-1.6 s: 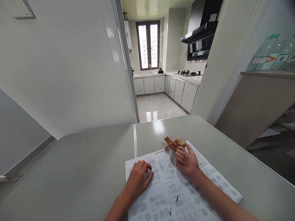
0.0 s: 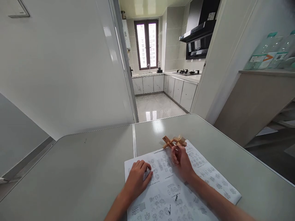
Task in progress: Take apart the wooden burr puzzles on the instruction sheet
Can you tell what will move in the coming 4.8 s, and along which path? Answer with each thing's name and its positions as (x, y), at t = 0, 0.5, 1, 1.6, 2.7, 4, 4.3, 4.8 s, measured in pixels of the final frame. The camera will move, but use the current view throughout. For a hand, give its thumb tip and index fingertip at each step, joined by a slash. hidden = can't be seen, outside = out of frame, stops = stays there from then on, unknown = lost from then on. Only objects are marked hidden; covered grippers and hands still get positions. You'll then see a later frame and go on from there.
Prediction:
light wooden burr puzzle: (180, 142) (158, 168) (154, 171) (153, 172) (153, 168) (153, 171) (154, 170) (153, 169)
left hand: (151, 172)/(151, 172) (160, 187)/(158, 164) (156, 184)/(157, 165) (158, 185)/(155, 166) (156, 178)/(154, 160) (157, 181)/(155, 162) (156, 178)/(156, 162) (154, 174)/(153, 160)
right hand: (178, 143)/(173, 152) (159, 175)/(166, 182) (156, 179)/(163, 184) (155, 179)/(162, 185) (158, 169)/(156, 164) (159, 167)/(159, 168) (159, 166)/(160, 168) (160, 169)/(159, 168)

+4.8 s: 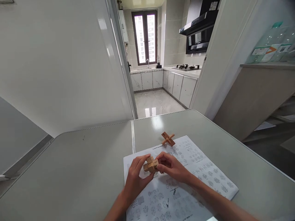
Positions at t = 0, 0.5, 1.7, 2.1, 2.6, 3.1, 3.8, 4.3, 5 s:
left hand: (152, 170)/(151, 156) (152, 170)/(153, 158) (158, 178)/(155, 155) (151, 166)/(154, 154) (152, 163)/(154, 158) (150, 161)/(152, 155) (143, 156)/(145, 153) (145, 157)/(146, 154) (148, 159)/(148, 155)
right hand: (158, 165)/(157, 164) (155, 167)/(162, 168) (155, 180)/(151, 157) (155, 173)/(155, 156) (154, 172)/(155, 156) (155, 170)/(155, 156) (154, 175)/(154, 160) (157, 163)/(154, 155) (156, 163)/(154, 160)

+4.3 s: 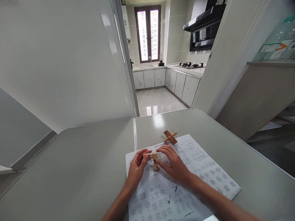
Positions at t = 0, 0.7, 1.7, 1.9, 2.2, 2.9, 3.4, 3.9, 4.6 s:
light wooden burr puzzle: (155, 161) (154, 160) (153, 160) (153, 159) (154, 160) (155, 162) (156, 163) (156, 164) (140, 156)
left hand: (147, 154)/(148, 151) (150, 156)/(150, 152) (149, 158)/(147, 150) (147, 155)/(143, 147) (153, 163)/(149, 150) (153, 173)/(155, 155) (156, 174)/(156, 156) (158, 174)/(158, 156) (144, 158)/(138, 147)
right hand: (158, 160)/(156, 152) (158, 160)/(156, 157) (155, 167)/(154, 164) (159, 156)/(160, 157) (163, 149)/(163, 152) (159, 154)/(161, 155) (159, 156)/(158, 154) (158, 157)/(155, 156) (159, 154)/(157, 154)

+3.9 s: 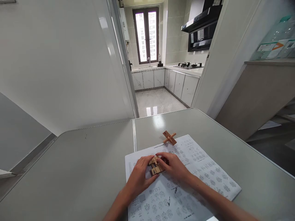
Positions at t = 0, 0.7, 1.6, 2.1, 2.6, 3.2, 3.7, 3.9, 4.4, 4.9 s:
light wooden burr puzzle: (156, 165) (139, 158) (136, 158) (133, 159) stops
brown wooden cross puzzle: (170, 138) (170, 138) (170, 138) (170, 138) (170, 138) (169, 139) (167, 142) (162, 150) (157, 167) (153, 163)
left hand: (157, 176)/(157, 158) (144, 159)/(138, 148) (141, 157)/(136, 149) (156, 178)/(161, 176) (156, 176)/(159, 178) (156, 177)/(160, 178) (156, 176)/(159, 177) (156, 171)/(155, 163) (157, 184)/(156, 157) (157, 179)/(152, 154)
right hand: (157, 159)/(155, 157) (158, 156)/(157, 155) (157, 157)/(156, 158) (159, 154)/(158, 160) (169, 141)/(166, 146) (170, 140)/(165, 144) (163, 148)/(164, 157) (159, 160)/(162, 165) (160, 176)/(161, 182) (158, 169)/(155, 171)

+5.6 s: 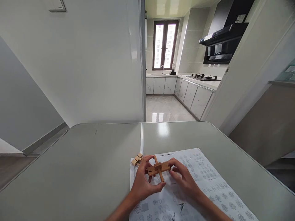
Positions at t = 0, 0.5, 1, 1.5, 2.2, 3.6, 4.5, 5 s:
brown wooden cross puzzle: (159, 168) (161, 174) (161, 173) (158, 170) (160, 169) (162, 173) (164, 169) (163, 171)
left hand: (163, 184)/(156, 159) (165, 194)/(160, 163) (167, 192)/(161, 163) (160, 179)/(160, 160) (161, 181)/(159, 161) (166, 191)/(161, 160) (156, 166)/(156, 163) (157, 168)/(157, 166)
right hand: (169, 170)/(168, 172) (168, 167)/(174, 178) (169, 168)/(173, 180) (161, 180)/(164, 186) (165, 172)/(163, 179) (163, 178)/(162, 184) (165, 174)/(165, 182) (166, 176)/(166, 184)

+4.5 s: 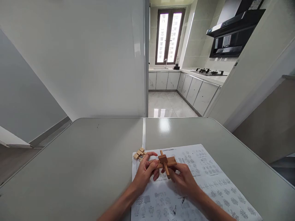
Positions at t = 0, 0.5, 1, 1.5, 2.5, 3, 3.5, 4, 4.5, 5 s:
brown wooden cross puzzle: (165, 163) (165, 165) (165, 164) (165, 165) (154, 151) (157, 152) (160, 155) (162, 155) (162, 156) (165, 159)
notched brown wooden slat: hidden hidden hidden hidden (178, 148) (165, 153) hidden hidden hidden hidden
left hand: (158, 160)/(157, 157) (159, 161)/(158, 160) (158, 160)/(157, 159) (157, 159)/(158, 159) (153, 155)/(156, 157) (156, 156)/(157, 159) (159, 159)/(161, 160) (161, 160)/(161, 162) (162, 160)/(163, 163) (163, 162)/(164, 163)
right hand: (167, 168)/(166, 176) (167, 170)/(167, 177) (168, 169)/(166, 175) (168, 170)/(166, 176) (181, 153)/(177, 163) (171, 157)/(170, 163) (170, 159)/(168, 164) (168, 161)/(167, 165) (169, 161)/(167, 162) (171, 157)/(167, 163)

